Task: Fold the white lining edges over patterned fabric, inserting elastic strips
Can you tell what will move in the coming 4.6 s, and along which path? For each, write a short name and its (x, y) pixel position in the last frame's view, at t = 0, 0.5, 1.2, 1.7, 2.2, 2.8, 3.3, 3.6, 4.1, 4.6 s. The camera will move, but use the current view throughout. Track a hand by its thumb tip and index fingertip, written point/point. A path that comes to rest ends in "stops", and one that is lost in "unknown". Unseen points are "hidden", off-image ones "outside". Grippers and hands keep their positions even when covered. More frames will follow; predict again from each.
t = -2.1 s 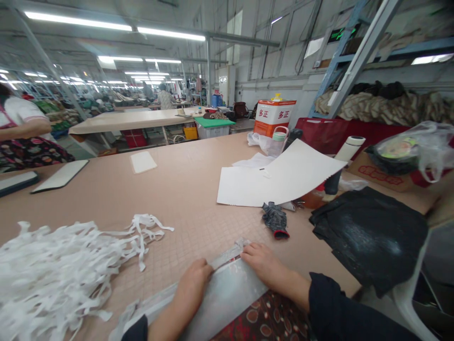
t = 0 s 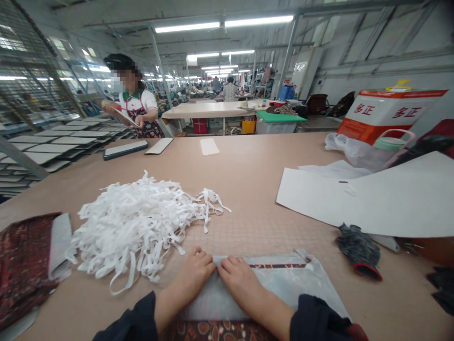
patterned fabric with white lining: (231, 317) (245, 315) (231, 323) (228, 321) (227, 325) (232, 320) stops
left hand: (214, 268)/(213, 274) (207, 274)/(209, 275) (196, 285)/(201, 279) (190, 285)/(197, 280) (190, 286)/(197, 284) (186, 283)/(191, 274) (187, 274)/(186, 265) (186, 276)/(191, 271) (188, 282)/(196, 270) (188, 281)/(195, 272)
right hand: (221, 274)/(222, 275) (288, 276)/(278, 279) (205, 278)/(204, 279) (199, 274)/(197, 278) (203, 285)/(199, 281) (217, 271)/(213, 273) (200, 264)/(192, 267) (197, 262)/(193, 269) (195, 261)/(191, 267) (196, 271)/(194, 275)

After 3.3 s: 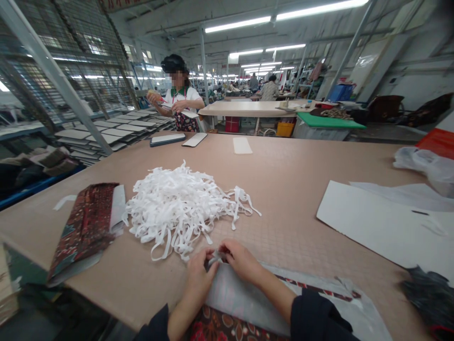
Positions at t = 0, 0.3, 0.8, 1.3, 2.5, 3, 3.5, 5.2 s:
patterned fabric with white lining: (255, 317) (257, 317) (255, 315) (253, 317) (330, 327) (310, 314) (348, 325) (293, 292)
left hand: (215, 260)/(214, 252) (214, 262)/(219, 258) (216, 268)/(223, 259) (214, 267)/(221, 261) (227, 255)/(228, 256) unknown
right hand: (228, 255)/(220, 255) (225, 252)/(220, 258) (223, 251)/(218, 255) (223, 260)/(221, 263) (371, 300)/(347, 289) (372, 306)/(352, 285) (377, 297)/(354, 285) (262, 213)/(260, 210)

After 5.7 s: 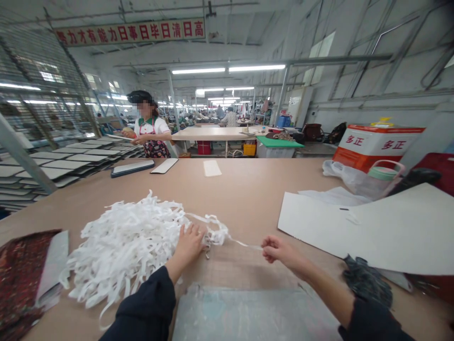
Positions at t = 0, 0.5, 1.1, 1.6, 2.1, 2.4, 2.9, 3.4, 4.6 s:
white elastic strip: (240, 242) (264, 269) (246, 250) (255, 243) (261, 238) (262, 298) (271, 340) (258, 339) (244, 293)
small tangle of white elastic strips: (216, 234) (248, 259) (239, 258) (213, 227) (224, 231) stops
left hand: (202, 244)/(206, 232) (221, 251)/(219, 249) (235, 251)/(236, 253) (203, 221)/(206, 222) (254, 245)/(254, 245) (262, 278)/(263, 275) (264, 319)/(269, 327) (248, 306)/(256, 306) (203, 291)/(206, 290)
right hand: (265, 248)/(263, 248) (312, 265)/(307, 265) (250, 249)/(248, 246) (291, 236)/(291, 237) (273, 244)/(273, 249) (263, 286)/(262, 289) (258, 296)/(258, 305) (382, 294)/(375, 294) (290, 296)/(280, 295)

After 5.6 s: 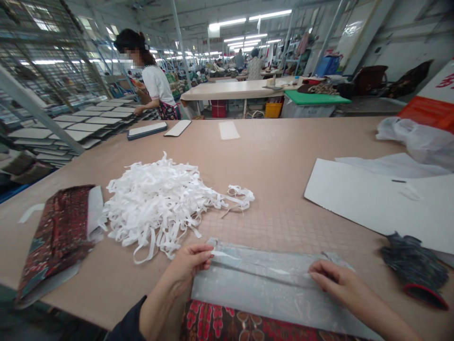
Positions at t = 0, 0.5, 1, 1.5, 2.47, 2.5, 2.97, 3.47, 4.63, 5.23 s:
patterned fabric with white lining: (266, 308) (266, 308) (266, 308) (266, 308) (266, 308) (266, 308) (266, 308) (266, 308) (266, 308) (328, 309)
white elastic strip: (261, 266) (258, 259) (256, 254) (261, 252) (270, 255) (271, 255) (280, 254) (291, 256) (299, 259) (312, 264)
left hand: (214, 255)/(212, 249) (210, 251)/(208, 257) (208, 251)/(208, 256) (211, 258)/(217, 253) (239, 261)/(258, 255) (240, 260)/(258, 255) (273, 266)/(279, 264) (275, 265)/(289, 258) unknown
right hand: (311, 274)/(315, 283) (306, 264)/(310, 274) (303, 261)/(306, 271) (304, 260)/(305, 268) (305, 260)/(303, 261) (305, 260)/(303, 261) (328, 264)/(327, 267) (346, 266)/(344, 267) (356, 274)/(343, 270) (363, 273)/(361, 266)

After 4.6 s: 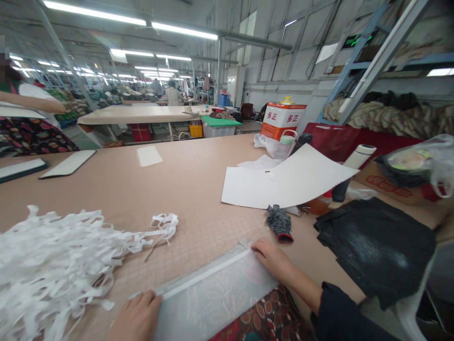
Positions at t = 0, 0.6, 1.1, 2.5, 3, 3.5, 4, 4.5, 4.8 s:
patterned fabric with white lining: (220, 311) (254, 294) (258, 291) (256, 295) (252, 300) (233, 315) (212, 327) outside outside
right hand: (256, 254)/(250, 255) (258, 251)/(255, 246) (252, 245)/(250, 245) (251, 240)/(247, 240) (249, 256)/(240, 253) (249, 266)/(240, 259) (218, 275)/(214, 275) (243, 262)/(239, 267) (198, 295)/(190, 293)

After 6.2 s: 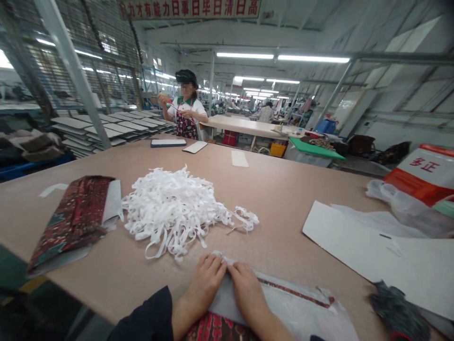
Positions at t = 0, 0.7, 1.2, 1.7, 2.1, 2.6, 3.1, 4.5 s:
patterned fabric with white lining: (240, 320) (237, 327) (240, 324) (245, 328) (252, 327) (266, 324) (261, 323) (252, 312)
left hand: (221, 273)/(227, 267) (213, 275)/(216, 277) (215, 275)/(217, 276) (215, 278)/(219, 274) (212, 273)/(219, 268) (211, 269)/(221, 264) (213, 268)/(221, 262) (208, 270)/(219, 262)
right hand: (237, 278)/(227, 272) (223, 277)/(216, 275) (223, 274)/(214, 272) (227, 270)/(217, 268) (220, 276)/(215, 272) (299, 308)/(283, 289) (299, 292)/(288, 291) (224, 257)/(216, 255)

